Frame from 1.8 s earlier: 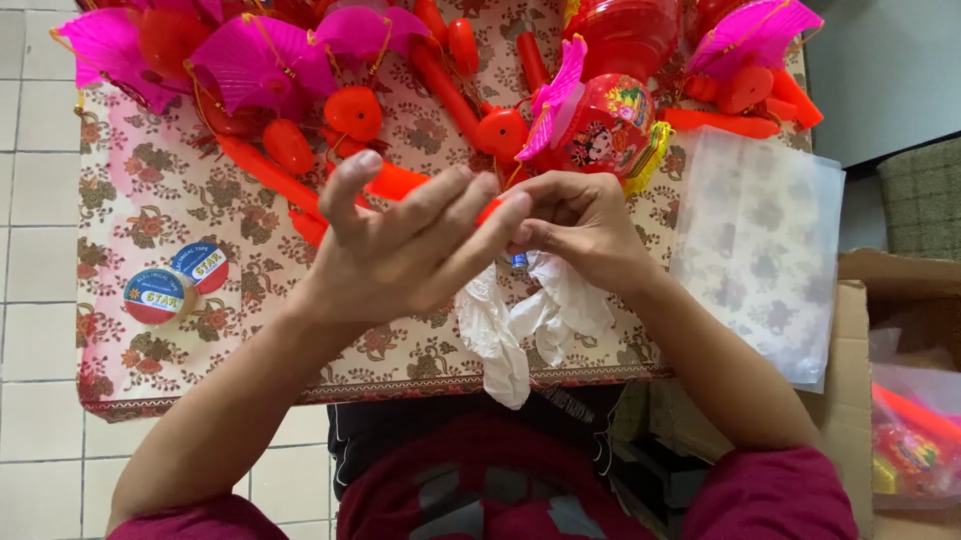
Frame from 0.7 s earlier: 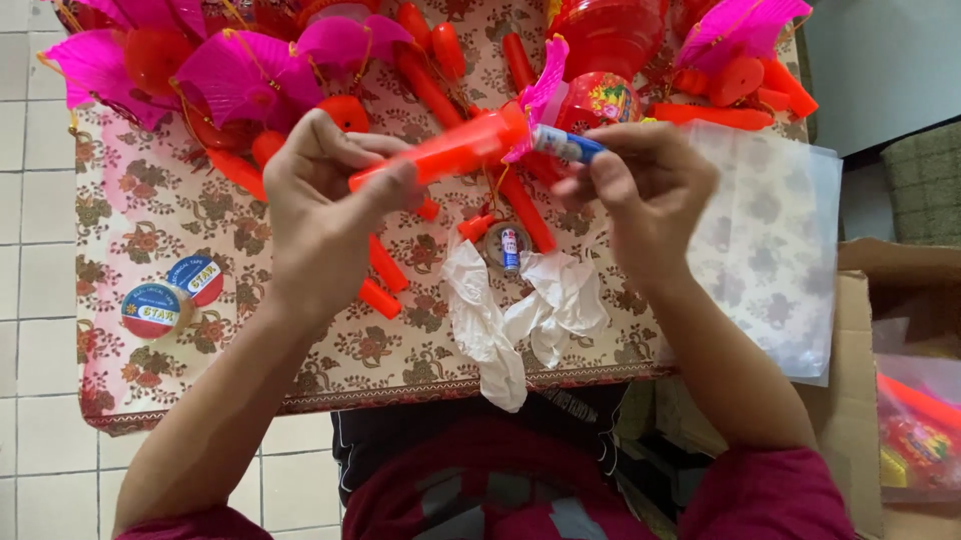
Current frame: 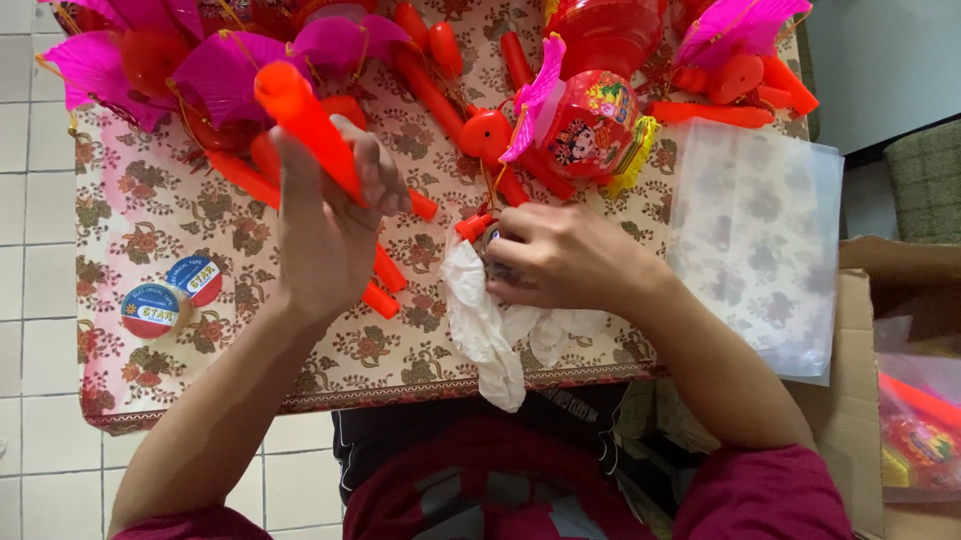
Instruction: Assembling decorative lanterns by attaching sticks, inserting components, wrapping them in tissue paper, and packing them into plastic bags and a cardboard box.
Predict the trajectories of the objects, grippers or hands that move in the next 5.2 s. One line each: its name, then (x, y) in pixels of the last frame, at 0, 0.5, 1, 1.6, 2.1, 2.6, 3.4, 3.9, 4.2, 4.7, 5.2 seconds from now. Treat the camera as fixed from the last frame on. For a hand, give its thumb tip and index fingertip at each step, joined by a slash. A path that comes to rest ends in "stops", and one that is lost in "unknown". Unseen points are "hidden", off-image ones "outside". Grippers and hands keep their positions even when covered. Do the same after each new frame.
red plastic lantern handle tube: (315, 132) (451, 230) (409, 181) (429, 193) (436, 184) (453, 200) (457, 196) (455, 194) (452, 199) (455, 214) (459, 218)
red lantern with pink roof and yellow fringe: (589, 126) (589, 126) (589, 126) (585, 122) (592, 117) (609, 119) (617, 119) (619, 121) (613, 121) (616, 129) (616, 129)
blue and white battery: (516, 230) (517, 241) (518, 250) stops
left hand: (280, 141)/(367, 190) (502, 262)/(464, 210) (452, 195)/(394, 158) (454, 203)/(415, 175) (424, 181)/(443, 138) (399, 182)/(420, 180) (418, 189)/(420, 136) (443, 201)/(459, 157) (446, 200)/(441, 183) (464, 201)/(460, 200) (472, 206)/(468, 196)
right hand: (486, 284)/(498, 258) (466, 268)/(462, 210) (491, 207)/(488, 173) (496, 207)/(506, 188) (518, 206)/(528, 169) (541, 202)/(549, 179) (549, 210)/(554, 176) (548, 203)/(546, 175) (533, 216)/(533, 176) (527, 227)/(530, 198) (518, 234)/(525, 202)

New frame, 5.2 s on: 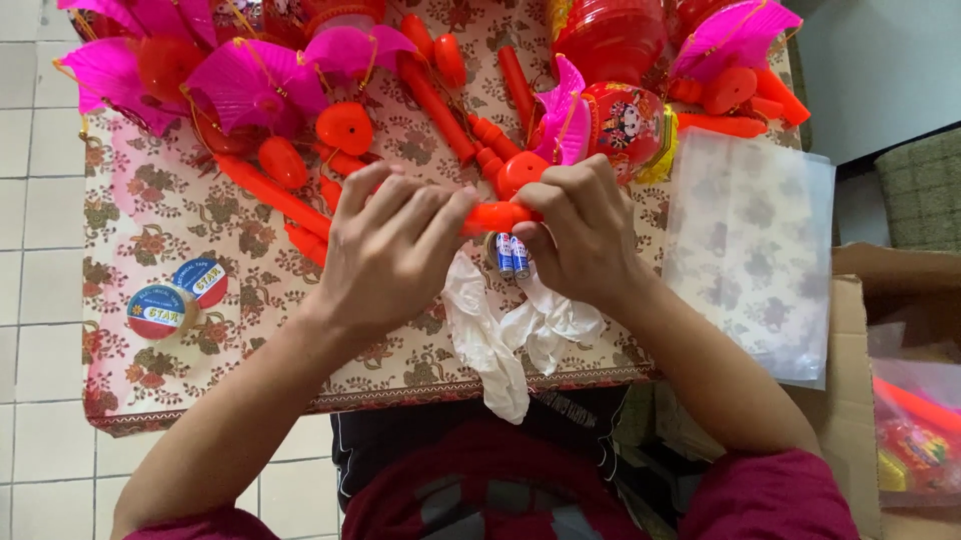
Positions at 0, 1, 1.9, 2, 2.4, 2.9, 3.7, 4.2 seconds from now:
red plastic lantern handle tube: (463, 218) (409, 179) (317, 130) (328, 133) (390, 156) (366, 173) (388, 193) (408, 179)
red lantern with pink roof and yellow fringe: (616, 129) (608, 108) (408, 138) (419, 150) (469, 198) (433, 182) (460, 219) (497, 241)
crumpled white tissue: (514, 326) (514, 326) (494, 329) (495, 323) (578, 373) (479, 257) (507, 282) (612, 296)
left hand: (475, 206)/(472, 196) (458, 202)/(436, 169) (325, 129)/(380, 134) (348, 127)/(401, 127) (416, 185)/(439, 137) (422, 218)/(408, 147) (470, 265)/(439, 171) (472, 284)/(455, 170)
right hand: (520, 233)/(526, 203) (565, 145)/(636, 59) (465, 358)/(501, 300) (498, 342)/(498, 312) (609, 361)/(602, 333) (467, 307)/(487, 230) (455, 289)/(516, 234) (581, 295)/(645, 254)

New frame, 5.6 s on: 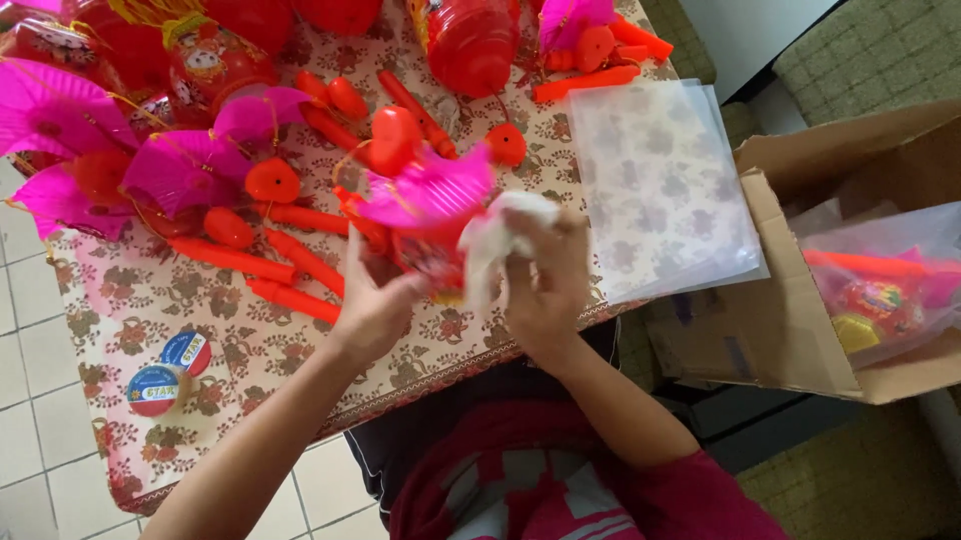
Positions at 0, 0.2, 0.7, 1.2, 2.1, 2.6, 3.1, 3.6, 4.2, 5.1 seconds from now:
red plastic lantern handle tube: (365, 225) (386, 239) (373, 236) (373, 223) (397, 240) (398, 235) (390, 226) hidden hidden hidden
red lantern with pink roof and yellow fringe: (435, 233) (460, 247) (451, 237) (440, 234) (463, 259) (463, 255) (455, 249) (441, 250) (410, 258) (410, 254)
crumpled white tissue: (503, 237) (509, 258) (478, 283) (461, 297) (474, 260) (470, 262) (472, 256) (458, 315) (459, 269) (495, 252)
left hand: (438, 281)/(399, 203) (458, 311)/(418, 243) (437, 267)/(396, 220) (406, 250)/(410, 210) (429, 274)/(433, 219) (417, 273)/(434, 225) (395, 264)/(425, 221) (386, 243)/(409, 211) (345, 230)/(419, 226) (370, 245)/(392, 221)
right hand: (524, 242)/(512, 207) (522, 260)/(535, 247) (504, 291)/(492, 286) (472, 303)/(468, 309) (503, 277)/(490, 254) (508, 269)/(487, 253) (502, 258)/(478, 244) (461, 298)/(468, 289) (478, 264)/(473, 262) (505, 263)/(500, 249)

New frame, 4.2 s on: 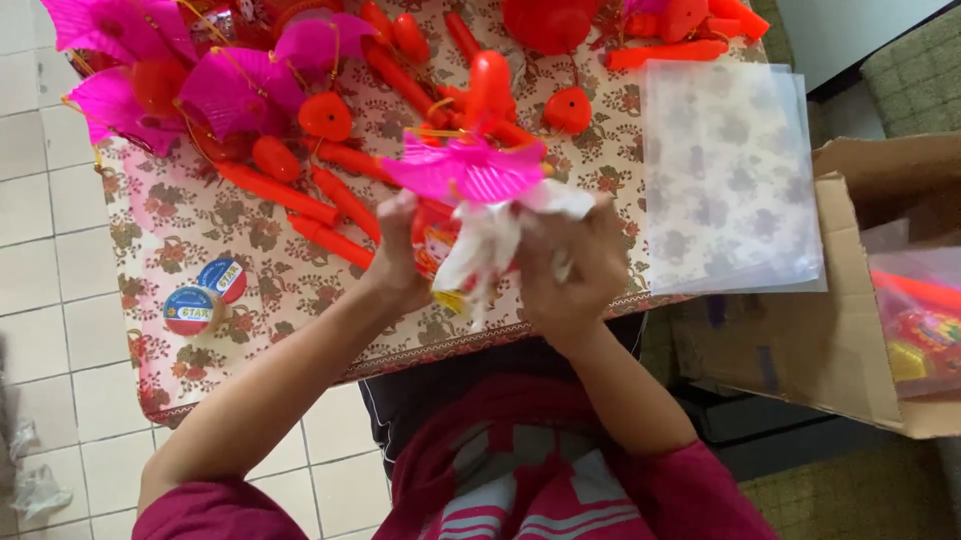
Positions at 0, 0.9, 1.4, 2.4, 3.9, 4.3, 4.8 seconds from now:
red plastic lantern handle tube: hidden hidden (404, 158) (349, 144) (450, 220) (445, 228) (442, 221)
red lantern with pink roof and yellow fringe: (458, 213) (459, 208) (471, 186) (425, 130) (508, 207) (502, 210) (494, 197)
crumpled white tissue: (503, 233) (543, 221) (511, 249) (581, 123) (635, 128) stops
translucent plastic bag: (731, 177) (731, 177) (731, 177) (731, 177) (748, 184) (956, 249) (715, 182)
left hand: (397, 173)/(471, 180) (420, 193)/(446, 171) (432, 185)/(438, 126) (414, 166)/(392, 106) (478, 218)/(468, 195) (456, 210)/(474, 166) (448, 192)/(467, 163)
right hand: (532, 228)/(524, 225) (558, 231)/(553, 217) (515, 247)/(535, 221) (579, 138)/(596, 103) (739, 214)/(741, 175) outside (830, 188)/(823, 201)

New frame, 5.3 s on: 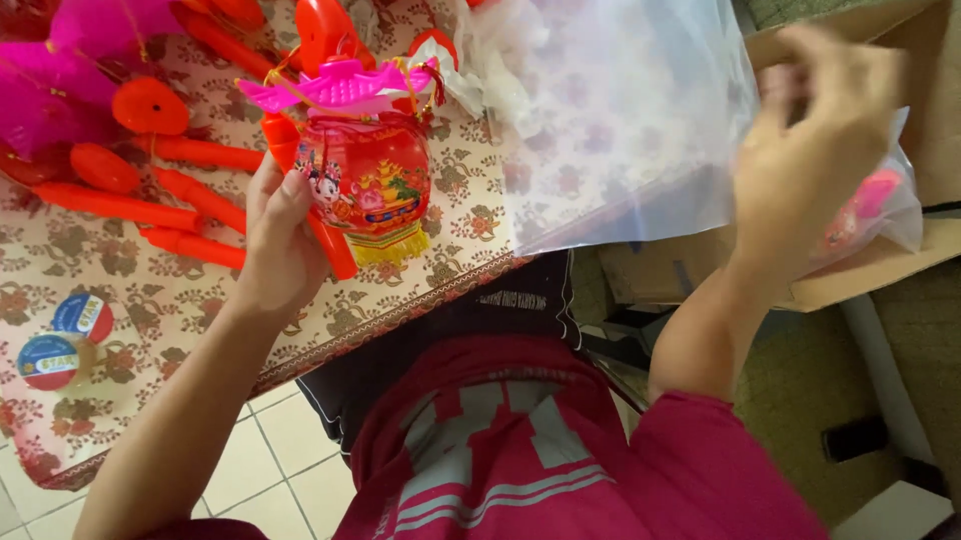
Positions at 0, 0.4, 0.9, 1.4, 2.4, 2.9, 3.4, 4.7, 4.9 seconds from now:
red plastic lantern handle tube: (312, 207) (325, 209) (325, 207) (301, 227) (328, 213) (375, 133) (493, 174) (509, 202) (484, 217)
red lantern with pink roof and yellow fringe: (363, 170) (381, 179) (386, 178) (357, 200) (397, 193) (463, 187) (504, 257) (587, 186) (589, 192)
translucent plastic bag: (619, 120) (627, 104) (618, 95) (600, 148) (639, 92) (672, 78) (634, 91) (702, 197) (700, 196)
left hand: (304, 173)/(332, 129) (320, 184)/(336, 139) (314, 189)/(328, 144) (280, 211)/(307, 137) (347, 202)/(355, 138) (329, 129)/(318, 96) (521, 225)/(525, 154) (633, 137)/(590, 118) (598, 154)/(585, 106)
right hand: (780, 82)/(789, 32) (503, 205)/(529, 166) (535, 168)/(552, 161) (830, 14)/outside (480, 187)/(499, 184) (556, 124)/(580, 120) (548, 153)/(562, 148) (536, 182)/(552, 156) (634, 78)/outside

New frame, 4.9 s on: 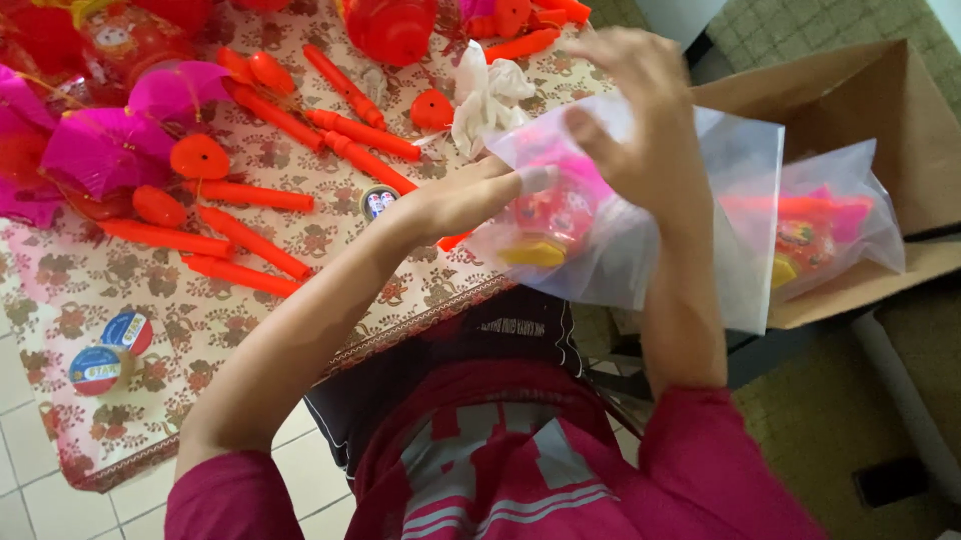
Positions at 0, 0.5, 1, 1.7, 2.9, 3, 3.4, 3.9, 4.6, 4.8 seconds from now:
red plastic lantern handle tube: (463, 234) (456, 192) (451, 156) (567, 150) (526, 300) (491, 300) (465, 239) (519, 235) (502, 255) (536, 205)
red lantern with pink roof and yellow fringe: (551, 210) (559, 229) (559, 213) (585, 203) (569, 290) (540, 293) (516, 256) (573, 247) (581, 269) (601, 224)
translucent plastic bag: (646, 210) (638, 214) (657, 209) (667, 203) (630, 168) (594, 171) (559, 144) (601, 158) (638, 164) (659, 178)
left hand: (548, 175)/(548, 141) (529, 167)/(535, 138) (433, 168)/(463, 108) (509, 170)/(531, 121) (490, 181)/(521, 195) (473, 149)/(504, 157) (400, 97)/(423, 93) (483, 157)/outside (462, 163)/(444, 75) (465, 153)/(430, 100)
right hand: (566, 112)/(564, 48) (577, 95)/(608, 115) (659, 90)/(656, 110) (798, 78)/(763, 128) (850, 211)/(873, 181) (734, 220)/(767, 148) (705, 150)/(683, 171) (772, 143)/(771, 108) (813, 248)/(879, 171) (837, 240)/(952, 172)

